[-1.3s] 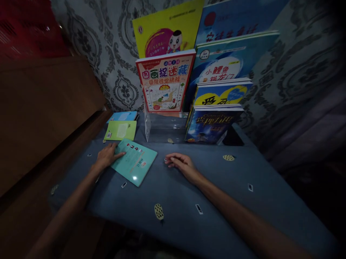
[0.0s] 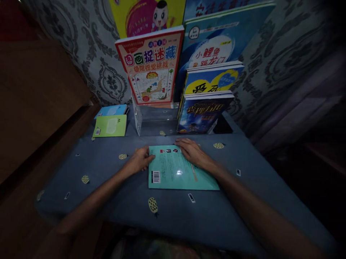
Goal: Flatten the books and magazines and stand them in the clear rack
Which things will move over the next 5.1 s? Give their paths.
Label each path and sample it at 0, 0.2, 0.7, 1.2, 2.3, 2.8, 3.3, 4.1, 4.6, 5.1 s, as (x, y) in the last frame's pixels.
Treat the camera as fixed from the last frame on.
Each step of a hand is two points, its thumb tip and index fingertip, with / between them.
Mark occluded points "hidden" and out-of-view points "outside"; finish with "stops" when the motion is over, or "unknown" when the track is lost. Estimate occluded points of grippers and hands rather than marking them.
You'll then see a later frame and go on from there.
teal Journey to the West paperback: (180, 167) (182, 167) (189, 168) (188, 166) (188, 165) (188, 166) (188, 167) (190, 167) (192, 169) (193, 163)
left hand: (155, 156)/(150, 156) (157, 156)/(153, 156) (168, 148)/(167, 150) (169, 149)/(170, 150) (157, 148)/(158, 138) (160, 150)/(162, 142) (162, 152)/(164, 148) (190, 166)/(184, 149) (197, 200)/(210, 174) (167, 165)/(178, 155)
right hand: (180, 148)/(172, 145) (183, 148)/(174, 144) (190, 149)/(181, 145) (193, 152)/(184, 147) (155, 166)/(151, 154) (177, 164)/(174, 150) (204, 157)/(197, 147) (212, 150)/(201, 146) (216, 157)/(207, 152) (229, 188)/(219, 187)

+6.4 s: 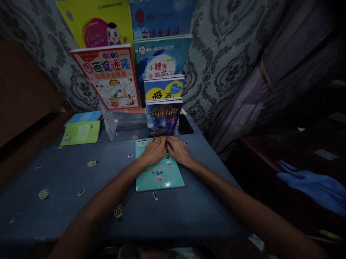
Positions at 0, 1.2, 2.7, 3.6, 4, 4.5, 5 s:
left hand: (165, 146)/(167, 140) (142, 149)/(142, 139) (133, 139)/(136, 134) (136, 143)/(139, 138) (137, 144)/(139, 139) (141, 149)/(142, 142) (153, 159)/(150, 140)
right hand: (167, 144)/(162, 142) (147, 150)/(141, 145) (137, 154)/(134, 145) (134, 208)/(123, 192) (133, 218)/(130, 186) (164, 206)/(166, 178) (166, 204)/(170, 179)

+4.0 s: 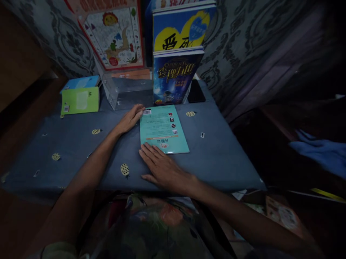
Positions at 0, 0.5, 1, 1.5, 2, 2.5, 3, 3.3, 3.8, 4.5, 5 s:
teal Journey to the West paperback: (162, 127) (162, 129) (162, 129) (162, 129) (162, 129) (162, 129) (162, 129) (162, 129) (162, 135) (165, 165) (167, 162)
left hand: (143, 112)/(145, 107) (147, 117)/(148, 111) (159, 128)/(157, 109) (168, 127)/(167, 109) (173, 128)/(179, 113) (175, 134)/(186, 126) (171, 151)/(184, 138) (167, 146)/(169, 128) (166, 163)/(168, 140) (147, 198)/(168, 178) (139, 179)/(146, 149)
right hand: (141, 176)/(137, 152) (169, 168)/(174, 144) (171, 167)/(179, 144) (171, 167)/(178, 144) (172, 167)/(178, 144) (171, 166)/(177, 144) (172, 167)/(176, 145) (175, 161)/(174, 141) (172, 175)/(179, 151) (198, 204)/(184, 194) (199, 164)/(190, 153)

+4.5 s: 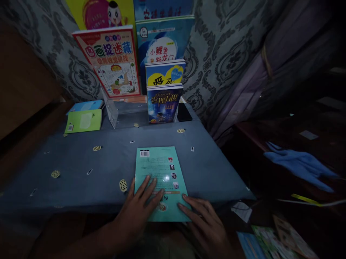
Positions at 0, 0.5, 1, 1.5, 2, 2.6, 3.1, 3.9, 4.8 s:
teal Journey to the West paperback: (161, 178) (160, 169) (152, 134) (155, 146) stops
left hand: (144, 215)/(164, 191) (137, 182)/(142, 159) (130, 127)/(137, 131) (141, 143)/(137, 137) (141, 139)/(139, 132) (145, 138)/(145, 131) (155, 137)/(157, 130) (165, 134)/(167, 128) (166, 135)/(169, 129)
right hand: (192, 215)/(178, 205) (185, 171)/(178, 162) (167, 136)/(170, 143) (166, 143)/(171, 148) (167, 136)/(163, 133) (168, 132)/(162, 129) (170, 131)/(165, 123) (171, 131)/(167, 123) (172, 129)/(169, 123)

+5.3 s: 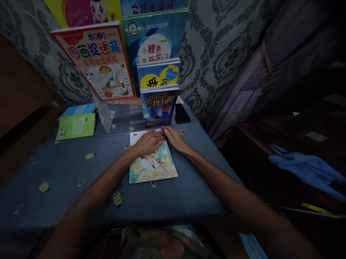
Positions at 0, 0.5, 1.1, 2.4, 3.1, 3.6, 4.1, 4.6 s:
left hand: (163, 141)/(167, 138) (166, 154)/(171, 149) (169, 180)/(179, 176) (137, 136)/(143, 131) (137, 136)/(142, 130) (138, 139)/(144, 133) stops
right hand: (164, 130)/(159, 129) (164, 131)/(159, 129) (162, 137)/(159, 129) (150, 140)/(149, 132) (121, 171)/(123, 154) (122, 203)/(124, 172) (151, 190)/(150, 162) (150, 159)/(151, 142)

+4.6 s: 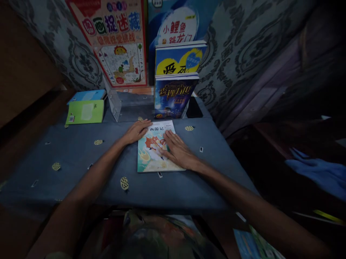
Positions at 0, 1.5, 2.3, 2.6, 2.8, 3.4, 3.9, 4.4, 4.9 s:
teal Journey to the West paperback: (159, 145) (136, 151) (137, 148) (137, 147) (138, 147) (138, 152) (145, 144) stops
left hand: (147, 129)/(153, 124) (164, 147)/(158, 137) (164, 146)/(160, 145) (163, 145)/(160, 145) (164, 145)/(160, 145) (146, 139)/(145, 131) (140, 132)/(136, 128) (164, 164)/(167, 153) (163, 167)/(166, 156)
right hand: (159, 150)/(160, 134) (168, 131)/(167, 139) (173, 125)/(169, 132) (176, 124)/(168, 128) (174, 125)/(167, 129) (164, 135)/(160, 136) (157, 128)/(153, 125) (160, 132)/(154, 129) (167, 149)/(160, 147)

